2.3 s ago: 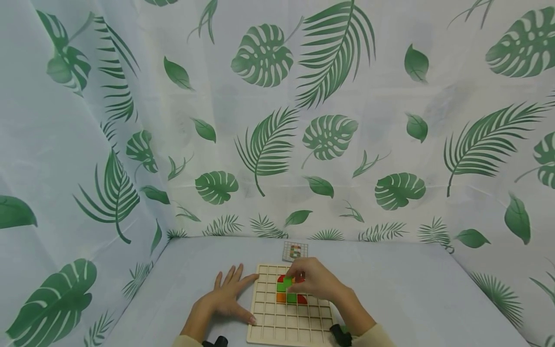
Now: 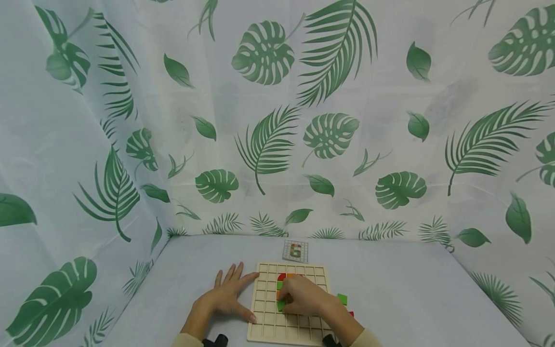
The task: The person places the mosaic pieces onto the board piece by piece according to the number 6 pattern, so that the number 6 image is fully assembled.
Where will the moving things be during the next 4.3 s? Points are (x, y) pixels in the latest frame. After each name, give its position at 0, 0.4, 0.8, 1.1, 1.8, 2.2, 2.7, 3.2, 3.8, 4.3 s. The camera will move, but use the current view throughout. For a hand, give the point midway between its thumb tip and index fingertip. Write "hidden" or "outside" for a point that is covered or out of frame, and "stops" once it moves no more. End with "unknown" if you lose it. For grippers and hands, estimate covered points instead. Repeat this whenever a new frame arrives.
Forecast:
right hand: (288, 307) (288, 310) (290, 308) (288, 310) (289, 311) (289, 310) (292, 284) (318, 272) (331, 272) (337, 273)

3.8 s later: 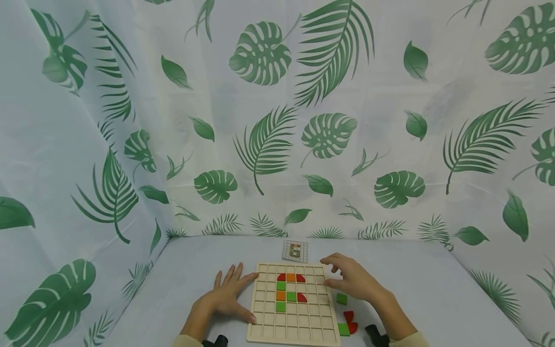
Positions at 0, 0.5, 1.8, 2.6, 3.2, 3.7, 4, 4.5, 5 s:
green square tile: (342, 299) (342, 299) (342, 299) (340, 297) (338, 291) (332, 286) (327, 284) (318, 283) (311, 286)
right hand: (330, 271) (336, 272) (345, 296) (346, 299) (345, 291) (338, 285) (332, 282) (322, 283) (315, 288)

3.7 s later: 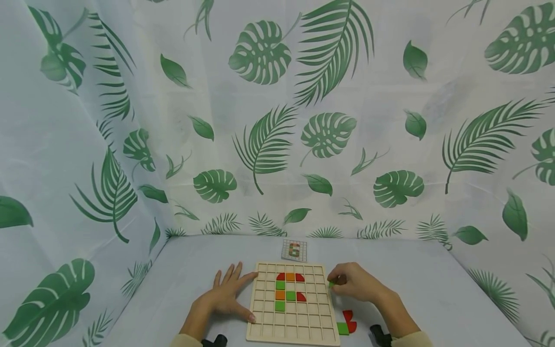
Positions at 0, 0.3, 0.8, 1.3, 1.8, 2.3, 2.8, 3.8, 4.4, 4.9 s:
green square tile: (331, 285) (326, 283) (318, 282) (311, 286) (305, 292) (303, 300) (302, 305) stops
right hand: (337, 284) (331, 282) (321, 282) (314, 287) (309, 295) (308, 303) (308, 309) (307, 310) (307, 311) (309, 293)

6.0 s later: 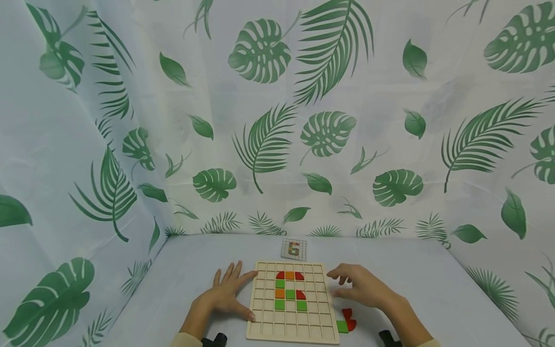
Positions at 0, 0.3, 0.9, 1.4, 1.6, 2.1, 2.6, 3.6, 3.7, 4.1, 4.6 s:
red quarter-circle tile: (347, 313) (347, 313) (347, 313) (347, 313) (347, 313) (347, 313) (346, 313) (346, 311) (347, 310) (345, 308) (338, 294)
right hand: (338, 284) (342, 287) (346, 297) (347, 308) (347, 311) (349, 316) (353, 315) (354, 312) (355, 312) (353, 310) (343, 293)

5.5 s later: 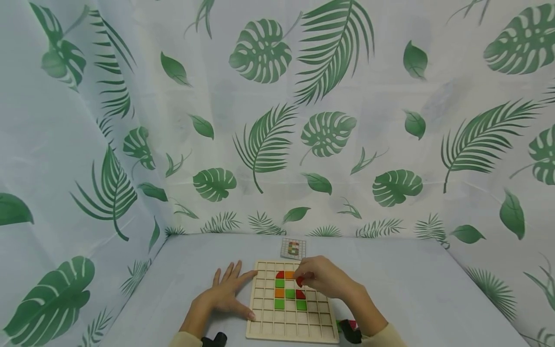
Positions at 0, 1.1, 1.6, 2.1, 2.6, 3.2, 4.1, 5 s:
red quarter-circle tile: (300, 281) (284, 298) (282, 305) (281, 310) (281, 315) stops
right hand: (305, 282) (289, 298) (287, 302) (286, 307) (285, 311) (285, 316) (287, 317) (308, 290)

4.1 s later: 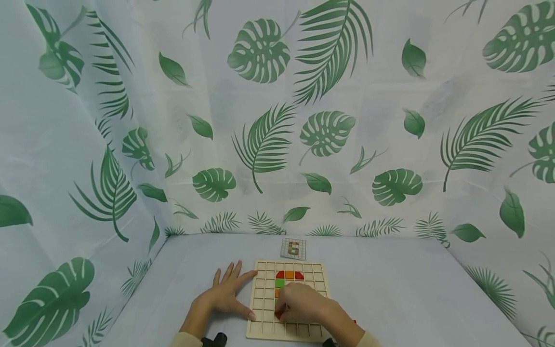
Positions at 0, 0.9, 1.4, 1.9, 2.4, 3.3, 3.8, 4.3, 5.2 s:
green square tile: hidden (342, 325) (342, 325) (342, 325) (342, 325) (340, 323) (339, 320) (337, 315) (324, 296)
right hand: (287, 317) (308, 290) (324, 289) (340, 288) (344, 305) (349, 322) (348, 320) (346, 316) (330, 296)

